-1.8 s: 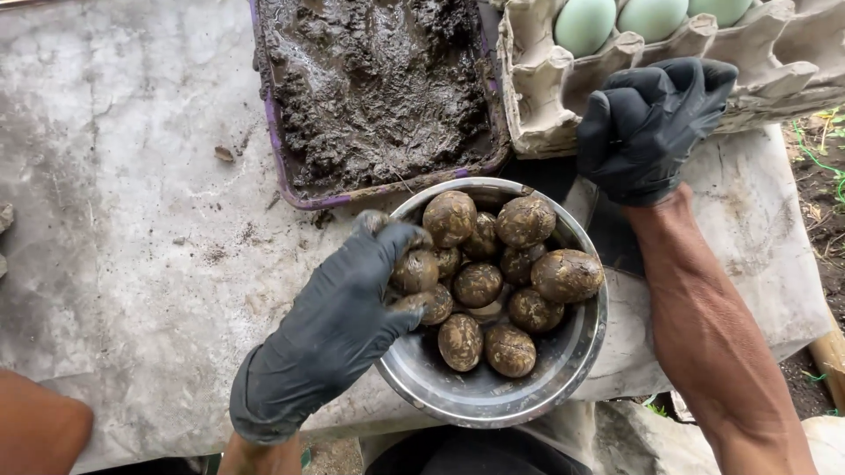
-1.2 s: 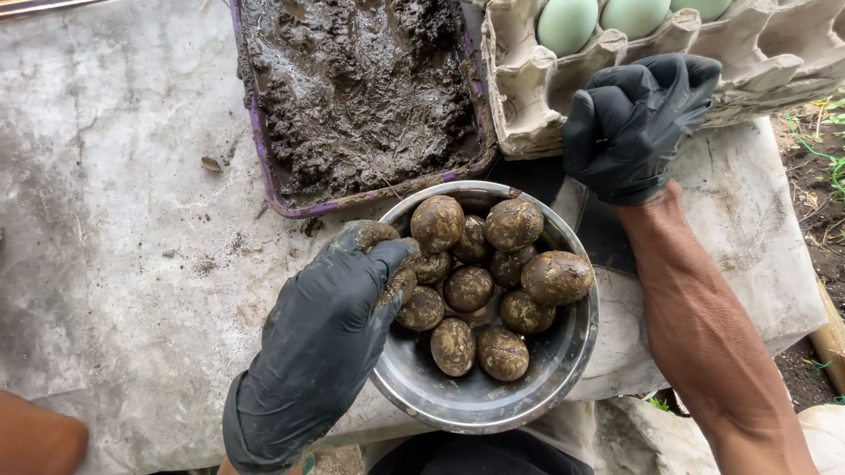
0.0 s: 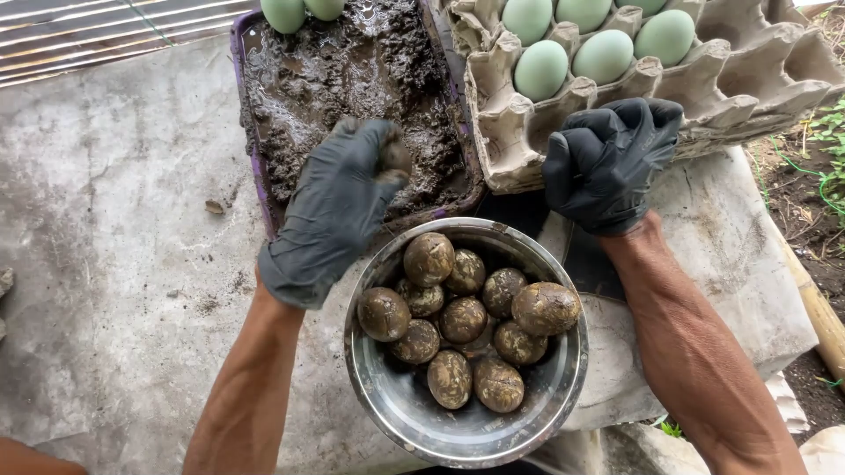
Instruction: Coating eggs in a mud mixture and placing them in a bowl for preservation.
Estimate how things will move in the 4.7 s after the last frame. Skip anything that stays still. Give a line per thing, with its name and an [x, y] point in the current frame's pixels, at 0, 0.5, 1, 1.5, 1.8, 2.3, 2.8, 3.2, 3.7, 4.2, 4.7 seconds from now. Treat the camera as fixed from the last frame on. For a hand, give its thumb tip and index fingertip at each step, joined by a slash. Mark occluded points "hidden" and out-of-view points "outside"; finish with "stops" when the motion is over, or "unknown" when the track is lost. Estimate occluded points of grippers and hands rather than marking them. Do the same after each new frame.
mud-coated egg: [392, 160] [386, 168] [387, 174] [390, 185] [396, 187] [398, 189] [373, 164] [402, 171] [411, 144] [436, 253] [405, 407]
left hand: [407, 165]/[410, 157] [386, 166]/[383, 147] [393, 164]/[377, 148] [388, 174]/[382, 167] [414, 185]/[400, 169] [425, 213]/[404, 165] [373, 130]/[363, 133] [438, 202]/[422, 136] [381, 153]/[395, 112] [427, 269]/[438, 210] [428, 415]/[448, 364]

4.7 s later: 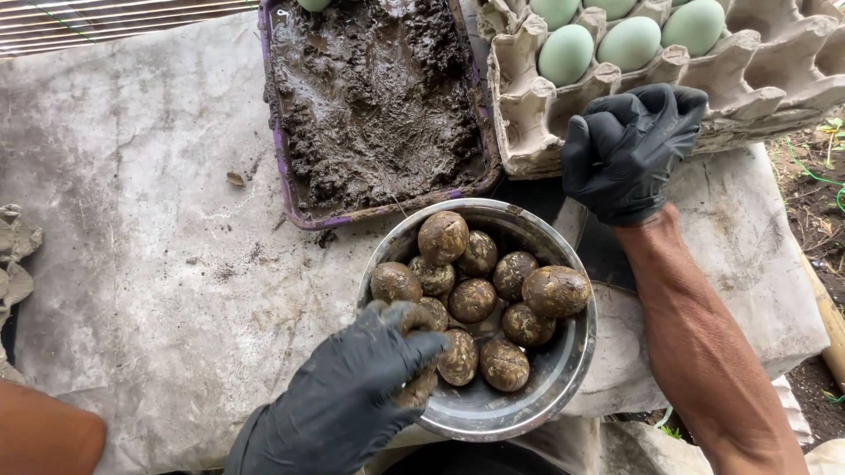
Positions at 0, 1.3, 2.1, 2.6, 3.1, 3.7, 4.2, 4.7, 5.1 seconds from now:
mud-coated egg: [413, 380] [417, 359] stops
mud-coated egg: [504, 365] [526, 366] [391, 182] [345, 140] [334, 114] [325, 94] [324, 79] [395, 73] [386, 79]
left hand: [434, 390]/[458, 341] [511, 367]/[535, 361] [398, 225]/[397, 186] [331, 107]/[322, 99] [337, 113]/[328, 88] [345, 92]/[313, 41] [322, 98]/[335, 49] [393, 70]/[393, 41] [384, 66]/[383, 68]

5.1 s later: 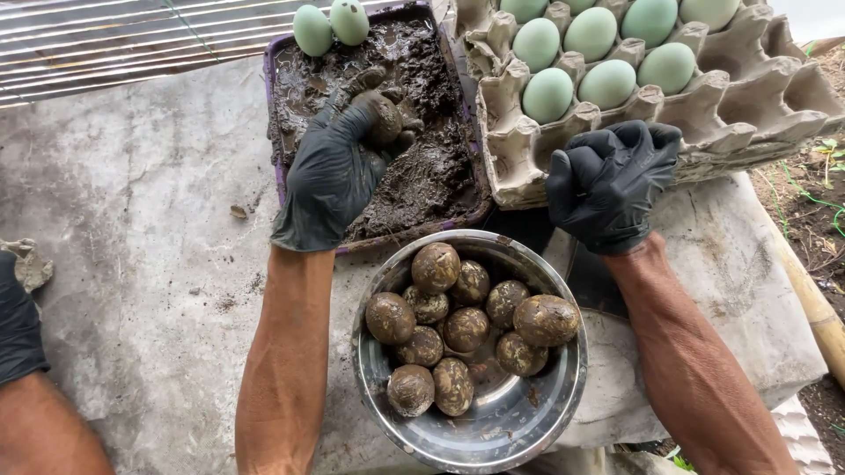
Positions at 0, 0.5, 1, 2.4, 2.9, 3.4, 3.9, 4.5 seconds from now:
mud-coated egg: [379, 120] [372, 110] [407, 120] [449, 143] [443, 156] [456, 152] [416, 125] [400, 116]
left hand: [377, 108]/[377, 110] [369, 94]/[388, 99] [387, 93]/[406, 110] [451, 165]/[460, 110] [465, 182]/[467, 126] [456, 164]/[473, 109] [446, 145]/[425, 83] [418, 119]/[426, 111]

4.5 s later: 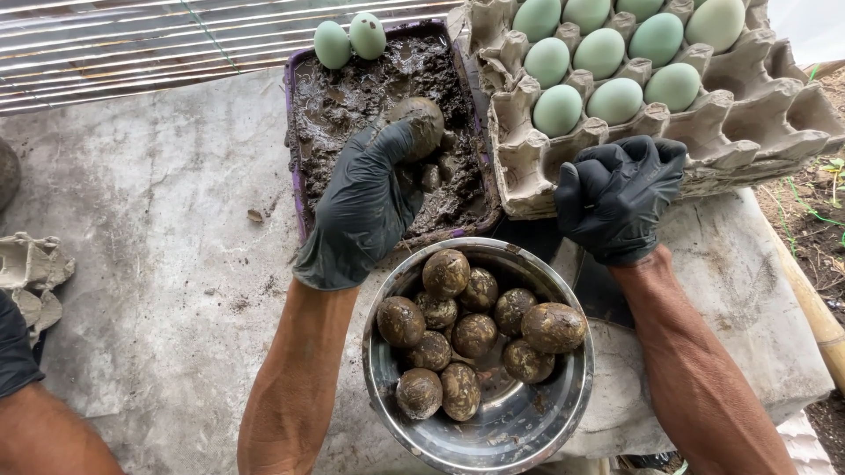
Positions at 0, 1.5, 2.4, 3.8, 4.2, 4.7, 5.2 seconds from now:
mud-coated egg: [415, 128] [514, 279] stops
mud-coated egg: [459, 392] [459, 392] hidden hidden hidden [491, 382] [467, 201]
left hand: [433, 132]/[440, 124] [529, 297]/[535, 281] [489, 360]/[458, 369] unknown

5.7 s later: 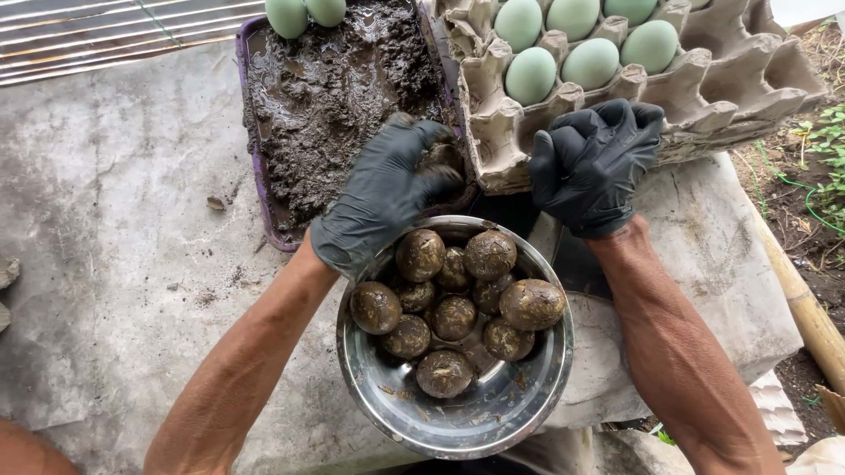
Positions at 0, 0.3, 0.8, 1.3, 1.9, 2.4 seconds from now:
mud-coated egg: [441, 169] [430, 157] [412, 140] [405, 139] [434, 171] [437, 166]
left hand: [455, 180]/[455, 141] [442, 169]/[443, 138] [425, 160]/[425, 126] [423, 157]/[422, 119] [459, 178]/[450, 152] [445, 194]/[435, 158]

